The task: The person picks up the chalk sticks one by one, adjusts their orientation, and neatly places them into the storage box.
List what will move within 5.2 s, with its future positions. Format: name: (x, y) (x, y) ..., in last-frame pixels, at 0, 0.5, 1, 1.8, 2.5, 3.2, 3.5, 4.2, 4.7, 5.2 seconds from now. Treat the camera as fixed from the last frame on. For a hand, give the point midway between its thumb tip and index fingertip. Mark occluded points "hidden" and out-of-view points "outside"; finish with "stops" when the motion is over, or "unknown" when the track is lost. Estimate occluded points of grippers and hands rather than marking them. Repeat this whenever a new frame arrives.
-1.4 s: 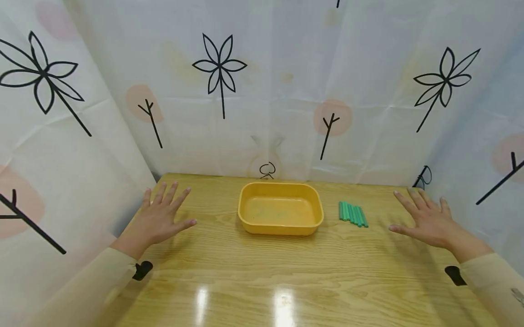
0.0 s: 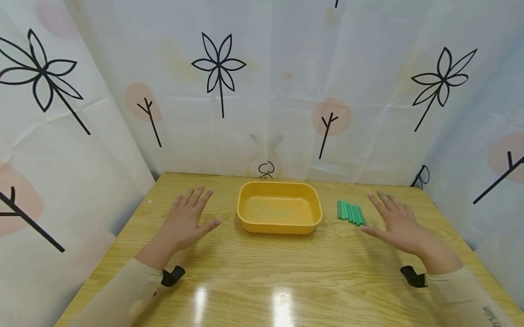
left hand: (214, 206) (227, 204) (239, 199) (248, 203) unknown
right hand: (365, 210) (349, 208) (335, 204) (316, 209) (313, 212) unknown

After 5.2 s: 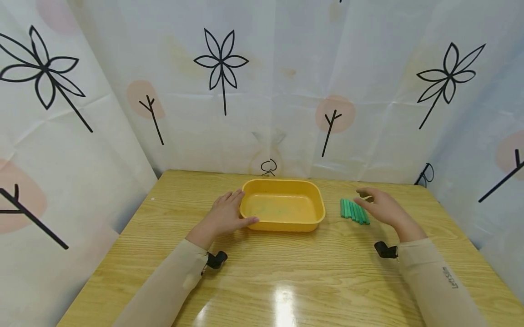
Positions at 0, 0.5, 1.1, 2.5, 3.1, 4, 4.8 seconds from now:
green chalk stick: (365, 214) (365, 214) (366, 215) (369, 216) (371, 212) (355, 188) (319, 180)
right hand: (354, 195) (363, 199) (365, 209) (368, 217) (369, 208) (352, 186) (316, 175)

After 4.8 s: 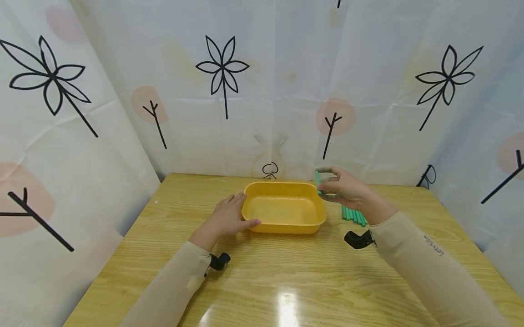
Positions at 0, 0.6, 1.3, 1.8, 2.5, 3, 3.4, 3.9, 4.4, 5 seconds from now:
green chalk stick: (318, 182) (291, 185) (272, 199) (269, 207) (254, 210) stops
right hand: (317, 177) (290, 180) (270, 195) (266, 203) (265, 207) (270, 206) (276, 204) (296, 193) (318, 185) (343, 189)

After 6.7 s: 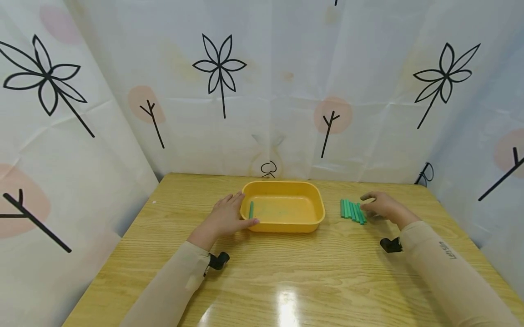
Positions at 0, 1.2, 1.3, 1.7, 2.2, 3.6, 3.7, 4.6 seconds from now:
green chalk stick: (363, 213) (364, 215) (364, 215) (367, 217) (370, 210) (329, 187) (324, 187) (286, 190)
right hand: (362, 203) (363, 211) (363, 212) (365, 214) (367, 206) (328, 183) (322, 182) (283, 185)

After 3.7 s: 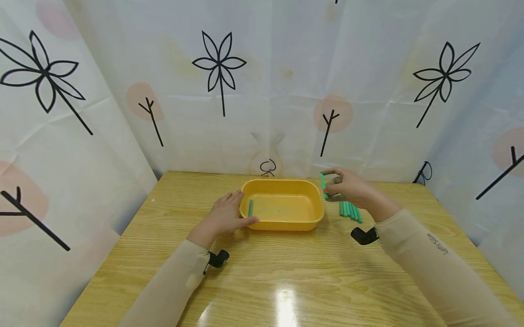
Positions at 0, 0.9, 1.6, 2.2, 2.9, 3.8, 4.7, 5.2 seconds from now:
green chalk stick: (323, 186) (286, 189) (275, 200) (267, 207) (254, 209) stops
right hand: (322, 181) (283, 184) (273, 197) (265, 203) (263, 204) (267, 202) (282, 197) (301, 189)

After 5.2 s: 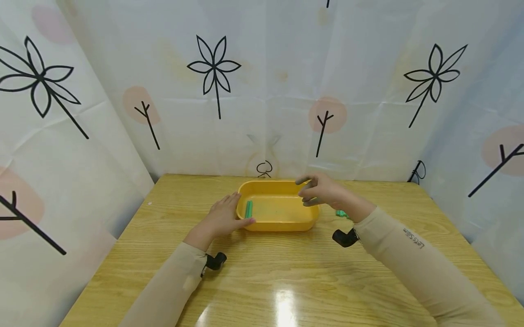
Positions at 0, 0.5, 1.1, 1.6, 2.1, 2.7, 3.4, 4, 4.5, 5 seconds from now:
right hand: (297, 189) (322, 179) (345, 180) (353, 187) (356, 200) (354, 208) (355, 212) (355, 212) (357, 212) (357, 206)

